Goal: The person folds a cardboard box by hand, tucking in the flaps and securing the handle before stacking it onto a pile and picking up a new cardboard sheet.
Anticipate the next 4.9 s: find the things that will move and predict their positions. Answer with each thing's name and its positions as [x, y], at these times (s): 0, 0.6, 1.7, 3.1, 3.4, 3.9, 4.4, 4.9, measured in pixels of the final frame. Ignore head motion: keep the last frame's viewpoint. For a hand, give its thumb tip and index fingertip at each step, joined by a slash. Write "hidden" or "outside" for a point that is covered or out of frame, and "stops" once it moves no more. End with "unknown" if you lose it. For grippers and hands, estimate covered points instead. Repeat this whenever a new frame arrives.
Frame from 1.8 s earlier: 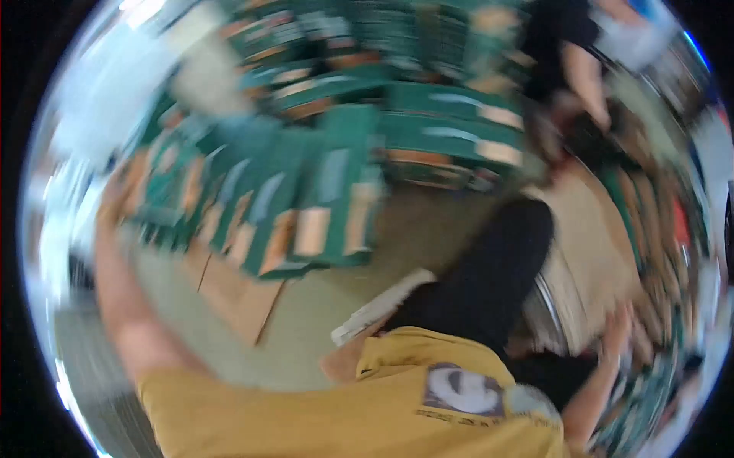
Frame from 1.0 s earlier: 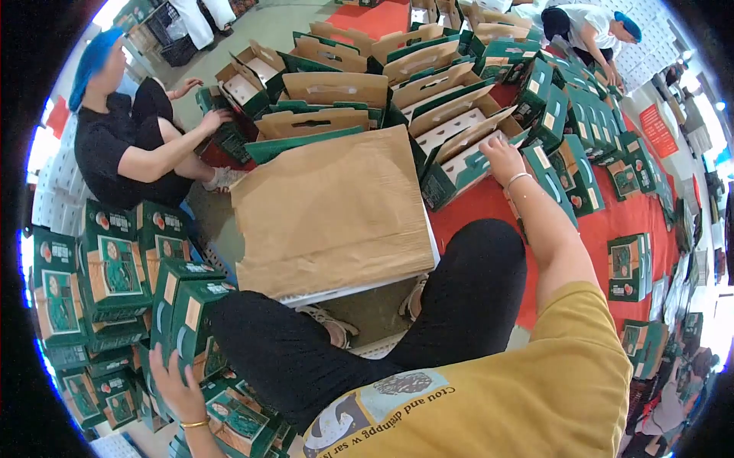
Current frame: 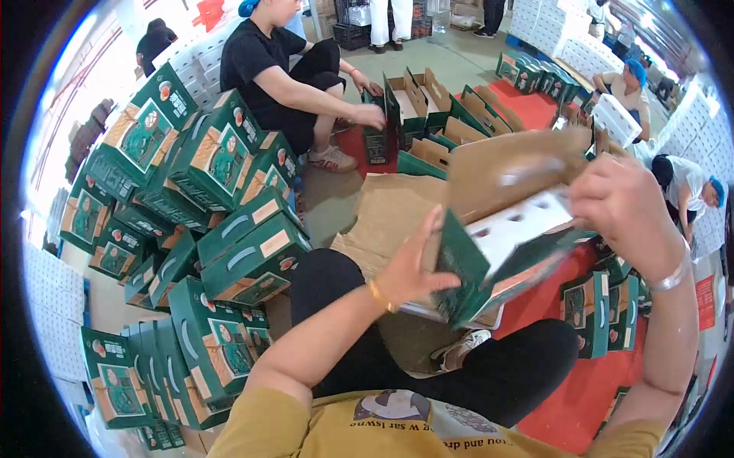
green cardboard gift box with handle: [510, 235] [416, 245] [449, 242] [457, 265] [458, 256] [458, 243] [452, 239] [464, 237]
left hand: [458, 288]/[436, 209] [343, 239]/[308, 210] [378, 223]/[364, 205] [394, 273]/[401, 286] [399, 272]/[402, 290] [406, 221]/[399, 198] [393, 226]/[384, 193] [405, 235]/[402, 197]
right hand: [585, 220]/[586, 214] [550, 236]/[547, 215] [523, 264]/[545, 246] [505, 308]/[470, 292] [506, 294]/[484, 263] [574, 244]/[532, 239] [515, 248]/[525, 222] [514, 255]/[533, 234]

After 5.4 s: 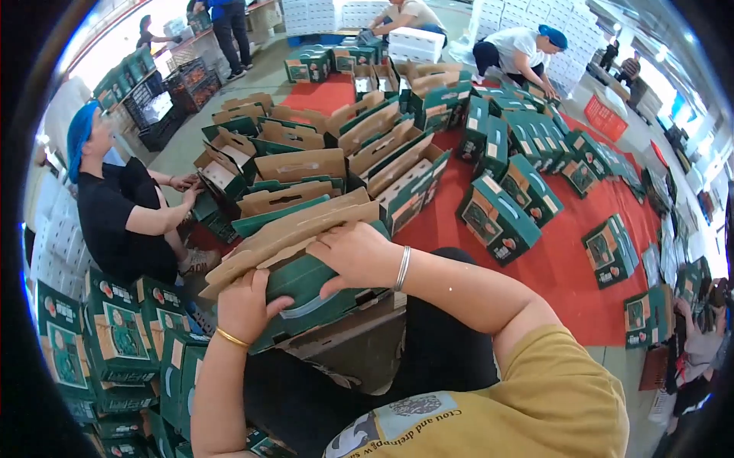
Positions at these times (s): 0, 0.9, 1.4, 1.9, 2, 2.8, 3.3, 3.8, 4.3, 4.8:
green cardboard gift box with handle: [307, 275] [306, 290] [302, 294] [302, 288] [303, 287] [296, 274] [298, 297] [300, 306] [295, 296] [300, 292]
left hand: [288, 301]/[264, 276] [268, 307]/[261, 291] [248, 314]/[232, 304] [241, 298]/[233, 304] [242, 300]/[234, 309] [237, 290]/[232, 280] [254, 321]/[247, 277] [304, 353]/[289, 306] [296, 339]/[294, 308] [268, 310]/[269, 288]
right hand: [322, 289]/[316, 247] [340, 275]/[348, 260] [363, 254]/[369, 238] [365, 243]/[364, 238] [368, 243]/[366, 234] [359, 224]/[352, 215] [362, 238]/[359, 236] [314, 292]/[316, 287] [287, 263]/[287, 250] [362, 262]/[333, 250]

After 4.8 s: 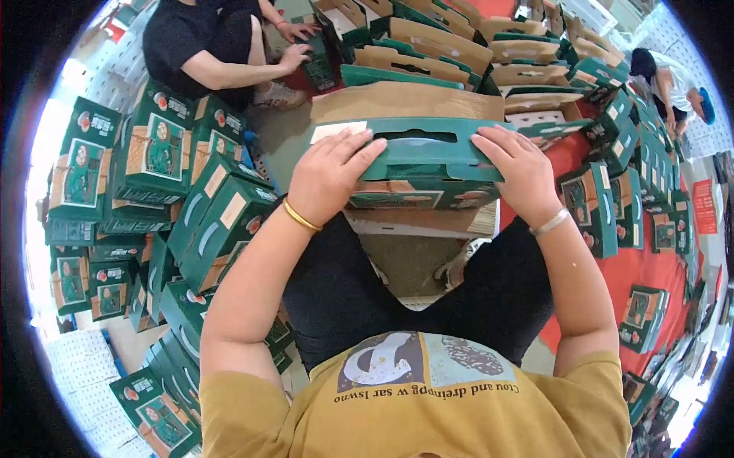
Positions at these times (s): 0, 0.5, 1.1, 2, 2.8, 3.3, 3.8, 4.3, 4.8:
green cardboard gift box with handle: [415, 163] [417, 163] [412, 163] [413, 168] [390, 168] [394, 168] [395, 169] [388, 170] [394, 173]
left hand: [364, 166]/[381, 141] [355, 172]/[374, 132] [340, 174]/[367, 149] [448, 204]/[469, 150] [331, 179]/[347, 134] [338, 187]/[354, 154] [337, 190]/[357, 159] [320, 192]/[294, 179] [336, 186]/[300, 186]
right hand: [496, 169]/[478, 138] [486, 168]/[474, 135] [484, 175]/[466, 146] [487, 198]/[474, 166] [381, 184]/[407, 144] [388, 184]/[382, 147] [387, 192]/[383, 151] [393, 190]/[384, 151] [403, 194]/[391, 153]

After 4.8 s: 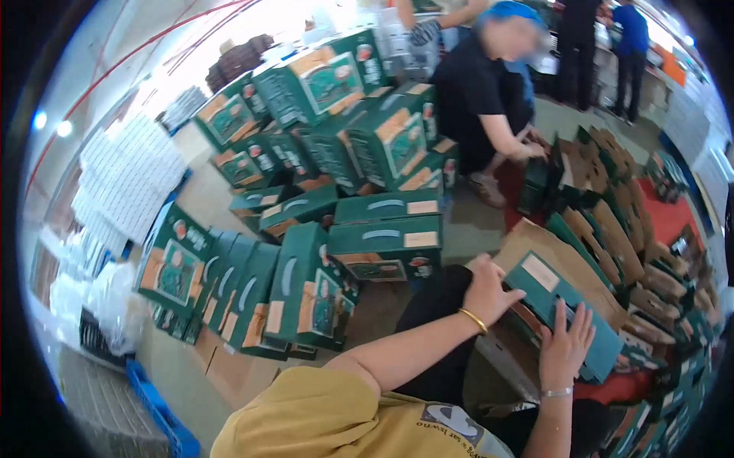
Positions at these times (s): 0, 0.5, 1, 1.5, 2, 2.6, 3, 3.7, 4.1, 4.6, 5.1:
green cardboard gift box with handle: [556, 315] [564, 319] [570, 317] [569, 315] [567, 314] [563, 314] [565, 314] [572, 316] [567, 315] [565, 316] [571, 300]
left hand: [518, 294]/[499, 274] [536, 332]/[569, 303] [541, 317]/[568, 292] unknown
right hand: [548, 331]/[565, 302] [549, 334]/[568, 307] [594, 374]/[608, 348] [590, 357]/[601, 337] [591, 354]/[602, 336] [590, 357]/[602, 339] [591, 358]/[602, 340] [596, 367]/[609, 356] [594, 367]/[608, 356] [581, 372]/[595, 360] [594, 334]/[606, 320]

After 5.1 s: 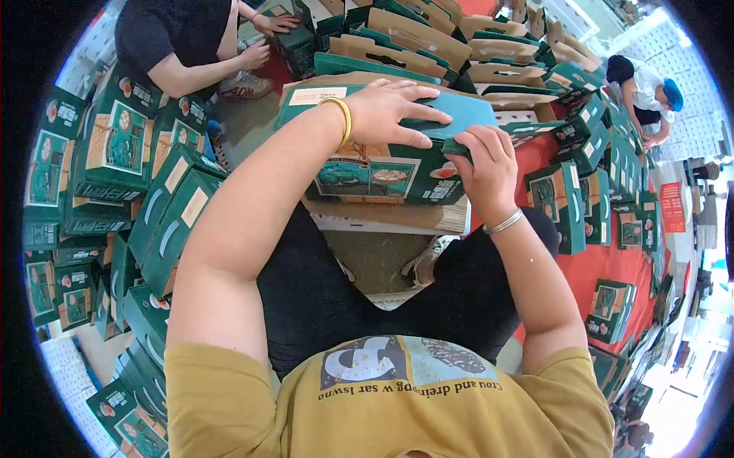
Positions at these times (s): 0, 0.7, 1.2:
left hand: [425, 146]/[447, 121] [424, 146]/[442, 126] [344, 102]/[357, 87]
right hand: [451, 158]/[457, 134] [456, 149]/[463, 116] [336, 150]/[326, 128]

